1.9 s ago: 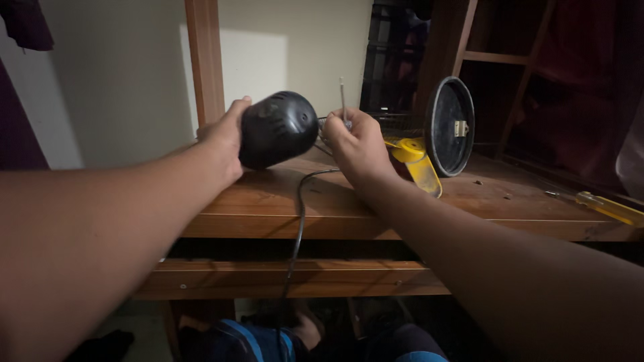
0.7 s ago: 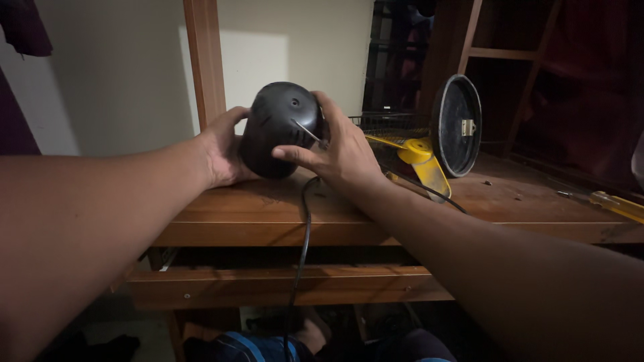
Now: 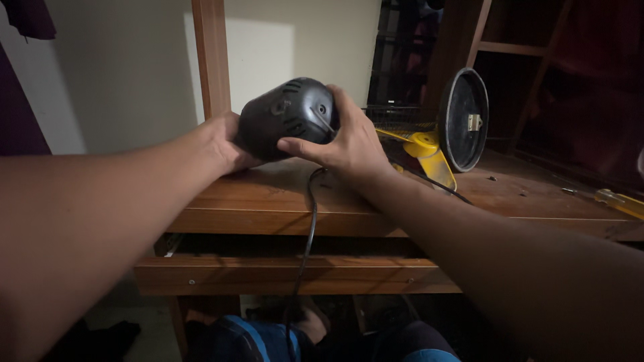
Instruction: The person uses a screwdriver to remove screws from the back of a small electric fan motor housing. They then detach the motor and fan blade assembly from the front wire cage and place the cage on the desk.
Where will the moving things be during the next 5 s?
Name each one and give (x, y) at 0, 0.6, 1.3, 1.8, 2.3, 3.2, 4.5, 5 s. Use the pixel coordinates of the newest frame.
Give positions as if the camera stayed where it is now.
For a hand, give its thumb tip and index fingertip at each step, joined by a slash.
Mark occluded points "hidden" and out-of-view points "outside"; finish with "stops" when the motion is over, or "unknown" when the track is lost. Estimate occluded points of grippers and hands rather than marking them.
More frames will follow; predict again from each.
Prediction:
black plastic motor housing: (286, 119) (302, 115) (298, 110) (322, 102) (333, 101) (297, 118) stops
metal fan motor: hidden hidden (256, 148) (260, 122) (262, 120) hidden hidden hidden
small clear-handled screwdriver: (332, 131) (343, 122) (341, 128) hidden hidden (334, 126) (338, 123) (340, 125)
left hand: (256, 126)/(287, 128) (263, 104)/(274, 139) (283, 99)/(309, 106) (244, 113)/(275, 117) (245, 76)/(267, 103) (269, 87)/(292, 117) (287, 96)/(312, 121) (291, 91)/(318, 116)
right hand: (282, 152)/(320, 96) (291, 134)/(339, 88) (301, 126)/(341, 97) (344, 92)/(354, 116) (357, 84)/(371, 114) (285, 136)/(340, 88) (289, 141)/(339, 79) (286, 140)/(335, 82)

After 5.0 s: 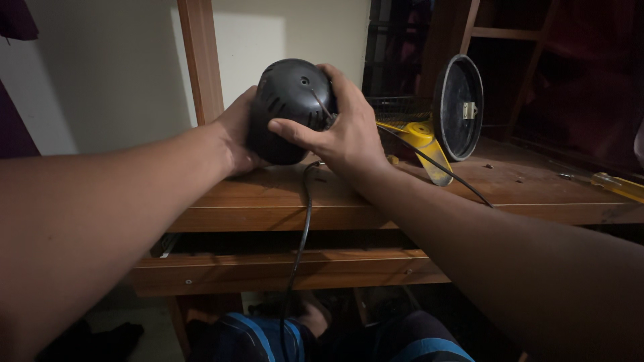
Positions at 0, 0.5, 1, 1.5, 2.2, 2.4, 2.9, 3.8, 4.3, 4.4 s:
left hand: (279, 81)/(308, 107) (276, 88)/(303, 116) (262, 71)/(303, 98) (266, 73)/(302, 92) (260, 93)/(291, 112) (275, 92)/(305, 107) (267, 88)/(301, 102) (270, 94)/(301, 115) (268, 87)/(303, 106) (267, 85)/(302, 107)
right hand: (275, 131)/(323, 71) (285, 106)/(332, 74) (275, 118)/(326, 65) (270, 120)/(327, 62) (276, 130)/(322, 78) (276, 129)/(327, 71) (283, 133)/(332, 65) (297, 136)/(330, 66) (295, 129)/(334, 69) (296, 128)/(335, 68)

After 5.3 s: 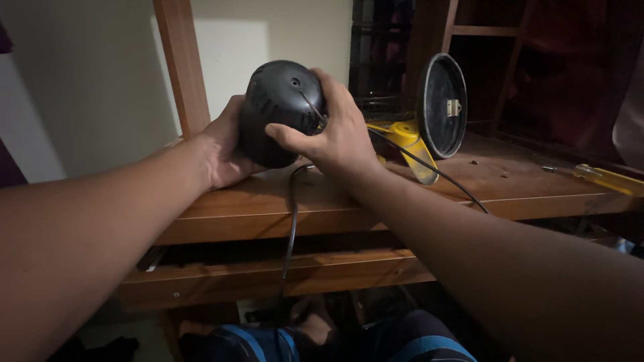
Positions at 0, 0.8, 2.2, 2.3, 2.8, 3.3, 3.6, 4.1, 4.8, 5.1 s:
left hand: (255, 92)/(294, 108) (262, 94)/(291, 125) (254, 92)/(276, 123) (254, 88)/(276, 117) (254, 72)/(285, 111) (247, 75)/(288, 106) (243, 74)/(289, 108) (245, 71)/(291, 99) (249, 114)/(281, 123) (248, 125)/(282, 129)
right hand: (272, 134)/(316, 69) (285, 135)/(320, 68) (286, 158)/(299, 71) (284, 152)/(302, 66) (270, 146)/(304, 72) (266, 141)/(298, 69) (266, 138)/(298, 69) (272, 132)/(303, 68) stops

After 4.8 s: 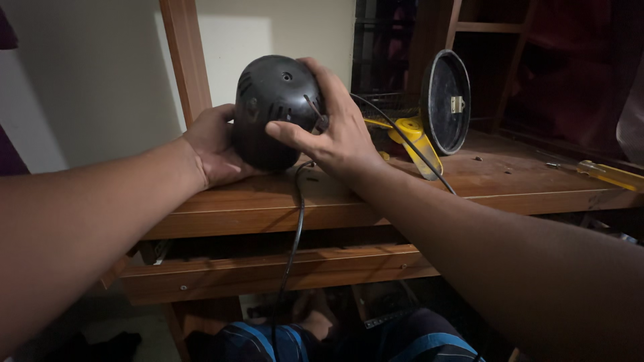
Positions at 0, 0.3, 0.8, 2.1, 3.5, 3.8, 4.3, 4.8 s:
black plastic motor housing: (276, 112) (277, 111) (276, 111) (286, 100) (295, 97) (287, 101) (288, 104) (283, 109)
small clear-handled screwdriver: (320, 120) (323, 120) (321, 122) (331, 114) (340, 113) (333, 113) (333, 117) (323, 120)
left hand: (251, 113)/(283, 122) (251, 123)/(284, 128) (241, 109)/(276, 122) (266, 84)/(305, 110) (254, 58)/(311, 118) (256, 70)/(306, 108) (255, 65)/(304, 100) (245, 69)/(302, 110)
right hand: (272, 132)/(304, 61) (275, 133)/(307, 62) (278, 142)/(308, 62) (277, 148)/(321, 50) (279, 141)/(328, 48) (272, 142)/(318, 49) (278, 140)/(315, 57) (274, 144)/(313, 58)

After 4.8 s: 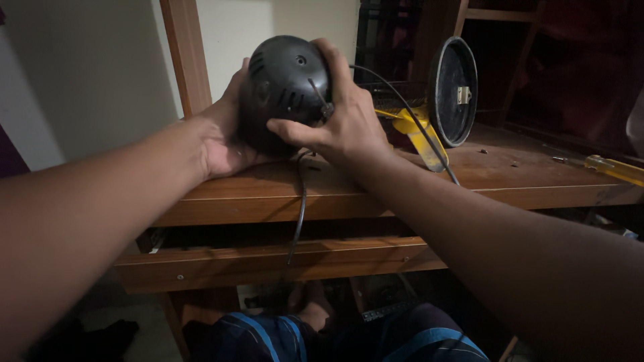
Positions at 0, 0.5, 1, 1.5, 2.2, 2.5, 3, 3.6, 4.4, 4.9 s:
black plastic motor housing: (284, 94) (286, 90) (288, 88) (295, 89) (291, 83) (293, 74) (269, 93) (254, 85) (268, 94) (269, 95)
small clear-handled screwdriver: (326, 107) (331, 103) (328, 105) (334, 102) (331, 106) (334, 97) (362, 81) (326, 136) (333, 87) (339, 88)
left hand: (244, 49)/(303, 96) (259, 56)/(305, 89) (265, 53)/(306, 78) (251, 47)/(307, 82) (239, 40)/(303, 72) (252, 36)/(298, 71) (246, 52)/(257, 75) (219, 48)/(246, 74) (242, 52)/(255, 79) (245, 54)/(260, 81)
right hand: (273, 131)/(317, 40) (276, 127)/(320, 34) (275, 130)/(320, 32) (283, 126)/(332, 42) (273, 123)/(328, 50) (282, 108)/(337, 51) (329, 94)/(329, 100) (314, 145)/(321, 141) (302, 87)/(305, 84) (303, 92)/(309, 91)

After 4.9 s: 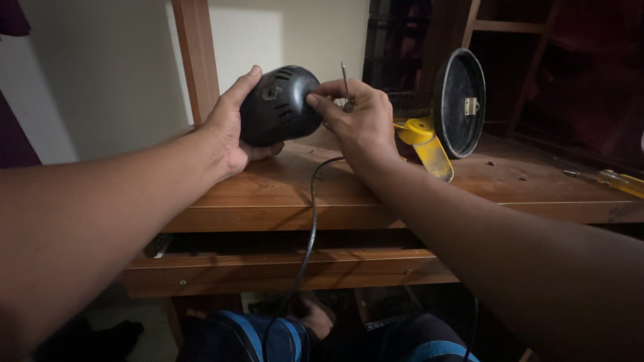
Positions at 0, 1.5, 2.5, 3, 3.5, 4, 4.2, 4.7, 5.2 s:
black plastic motor housing: (280, 106) (268, 102) (268, 104) (268, 106) (266, 109) (268, 108) (268, 109) stops
small clear-handled screwdriver: (348, 101) (331, 117) (338, 109) (339, 110) (333, 116) (329, 112) (332, 113) (332, 116) (345, 131)
left hand: (258, 67)/(271, 92) (246, 65)/(251, 83) (250, 69)/(246, 89) (253, 71)/(249, 88) (252, 73)/(249, 90) (252, 73)/(251, 93) (253, 73)/(251, 93) (257, 76)/(254, 95) (262, 80)/(254, 98)
right hand: (313, 104)/(319, 103) (330, 119)/(326, 101) (343, 96)/(354, 124) (340, 100)/(345, 106) (331, 121)/(339, 121) (329, 114)/(345, 120) (330, 119)/(334, 122) (334, 117)/(344, 121) (344, 115)/(345, 136)

